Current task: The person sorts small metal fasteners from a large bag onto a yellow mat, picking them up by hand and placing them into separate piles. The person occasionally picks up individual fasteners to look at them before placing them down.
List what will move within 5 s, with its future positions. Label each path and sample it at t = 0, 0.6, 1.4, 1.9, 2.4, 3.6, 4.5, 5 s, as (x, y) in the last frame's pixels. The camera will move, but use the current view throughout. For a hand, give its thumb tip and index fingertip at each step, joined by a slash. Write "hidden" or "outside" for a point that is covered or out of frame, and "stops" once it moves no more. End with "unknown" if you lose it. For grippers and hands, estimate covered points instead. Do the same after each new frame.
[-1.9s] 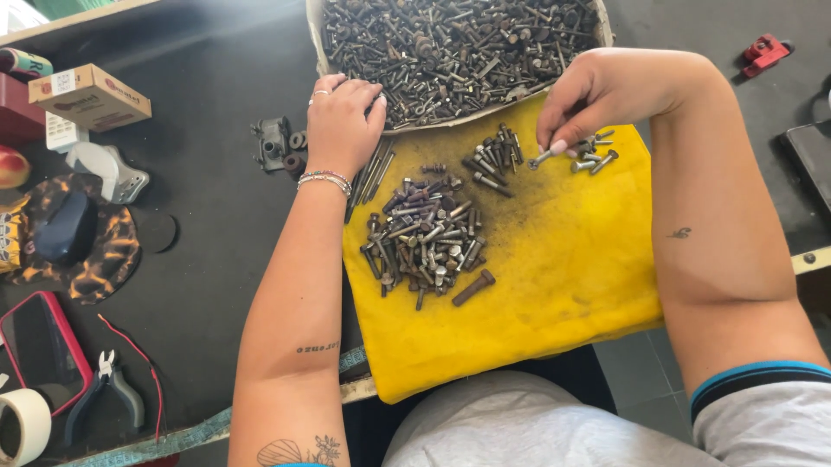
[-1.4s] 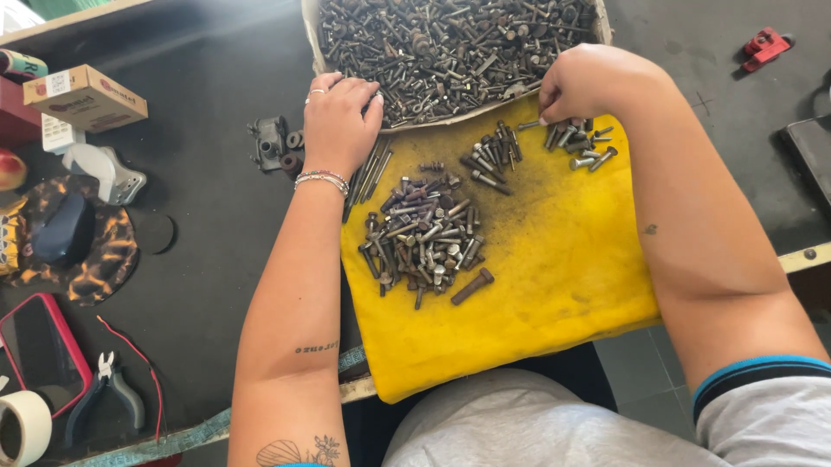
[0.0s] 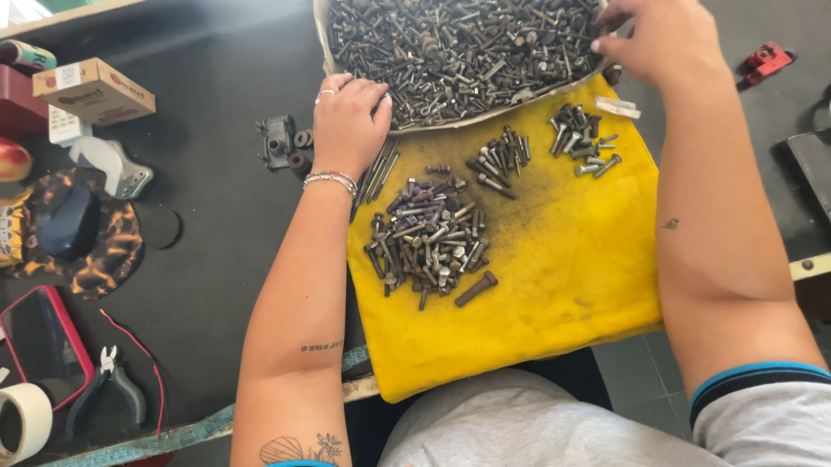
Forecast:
left hand: (385, 97)/(386, 88) (385, 101)/(387, 90) (386, 103)/(385, 92) (388, 100)/(387, 92) (386, 98)/(387, 91) (389, 97)/(389, 80) (445, 82)/(451, 51) (463, 21)/(465, 27)
right hand: (599, 42)/(607, 37) (557, 22)/(552, 14) (561, 23)/(559, 21) (486, 176)/(478, 164) (467, 176)/(452, 159) (487, 157)/(481, 151) (481, 156)/(478, 148) (488, 157)/(482, 154)

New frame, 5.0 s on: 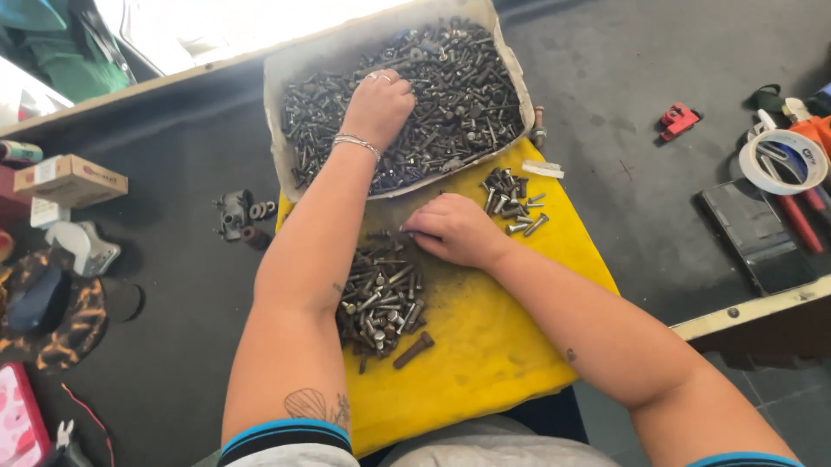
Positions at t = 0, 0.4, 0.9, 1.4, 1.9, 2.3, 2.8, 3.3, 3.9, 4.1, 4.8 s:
small bunch of dark bolts: (431, 236) (431, 236) (431, 236) (431, 236) (431, 236) (431, 236) (431, 236) (432, 232) (427, 224) (436, 217) (459, 209)
left hand: (397, 107)/(399, 112) (366, 224)/(362, 219) (349, 283)/(351, 270) (349, 323)/(362, 273) (352, 330)/(354, 278) (346, 333)/(348, 282) (350, 329)/(351, 283) (344, 321)/(345, 277) (335, 315)/(335, 270) (334, 314)/(334, 269) (315, 316)/(327, 250)
right hand: (412, 234)/(406, 231) (411, 236)/(403, 228) (419, 225)/(412, 220) (445, 186)/(438, 179) (425, 214)/(420, 209) (420, 220)/(414, 218) (419, 223)/(413, 220) (424, 218)/(418, 212) (404, 250)/(390, 234) (408, 246)/(397, 235) (374, 268)/(360, 240)

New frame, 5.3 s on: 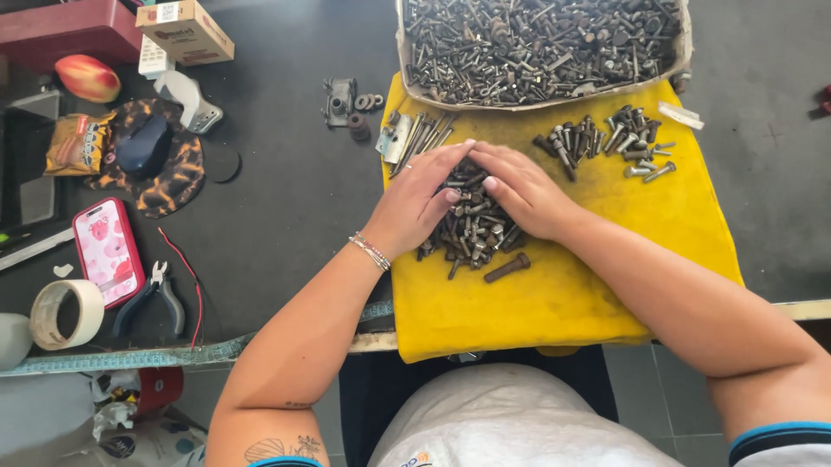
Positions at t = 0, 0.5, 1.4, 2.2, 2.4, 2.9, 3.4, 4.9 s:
left hand: (457, 195)/(470, 143) (456, 205)/(464, 147) (467, 211)/(474, 165) (457, 99)/(464, 82) (465, 38)/(472, 15) (516, 21)/(529, 15) (514, 16)/(520, 18) outside
right hand: (488, 182)/(470, 153) (531, 162)/(505, 158) (528, 154)/(542, 181) (532, 148)/(547, 175) (534, 145)/(548, 173) (532, 147)/(552, 172) (535, 145)/(552, 171) (527, 154)/(551, 172)

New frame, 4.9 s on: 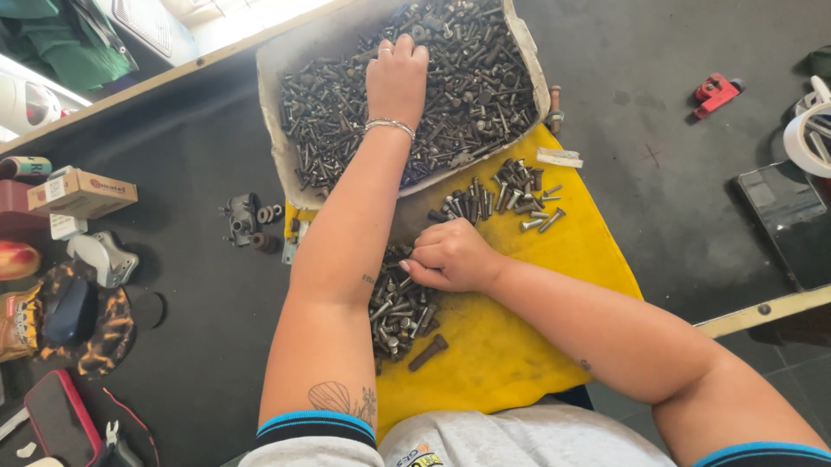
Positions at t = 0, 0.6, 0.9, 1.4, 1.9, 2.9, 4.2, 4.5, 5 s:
thin dark screw: hidden (359, 159) (351, 266) hidden hidden hidden hidden hidden hidden
left hand: (400, 72)/(413, 70) (359, 164)/(366, 153) (346, 269)/(355, 260) (348, 280)/(357, 270) (344, 275)/(344, 255) (230, 302)/(301, 248) (360, 326)/(364, 290) (357, 318)/(360, 285) (354, 320)/(358, 288)

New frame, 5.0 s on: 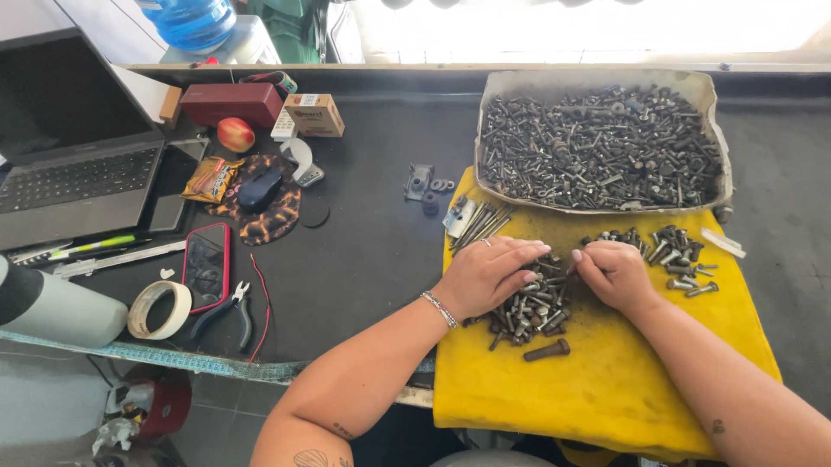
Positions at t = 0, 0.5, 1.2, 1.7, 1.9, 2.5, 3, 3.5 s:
left hand: (534, 273)/(547, 249) (535, 276)/(545, 252) (541, 283)/(554, 260) (535, 275)/(547, 254) (519, 234)/(528, 213) (518, 157)/(519, 142) (535, 151)/(523, 143) (559, 214)/(570, 227)

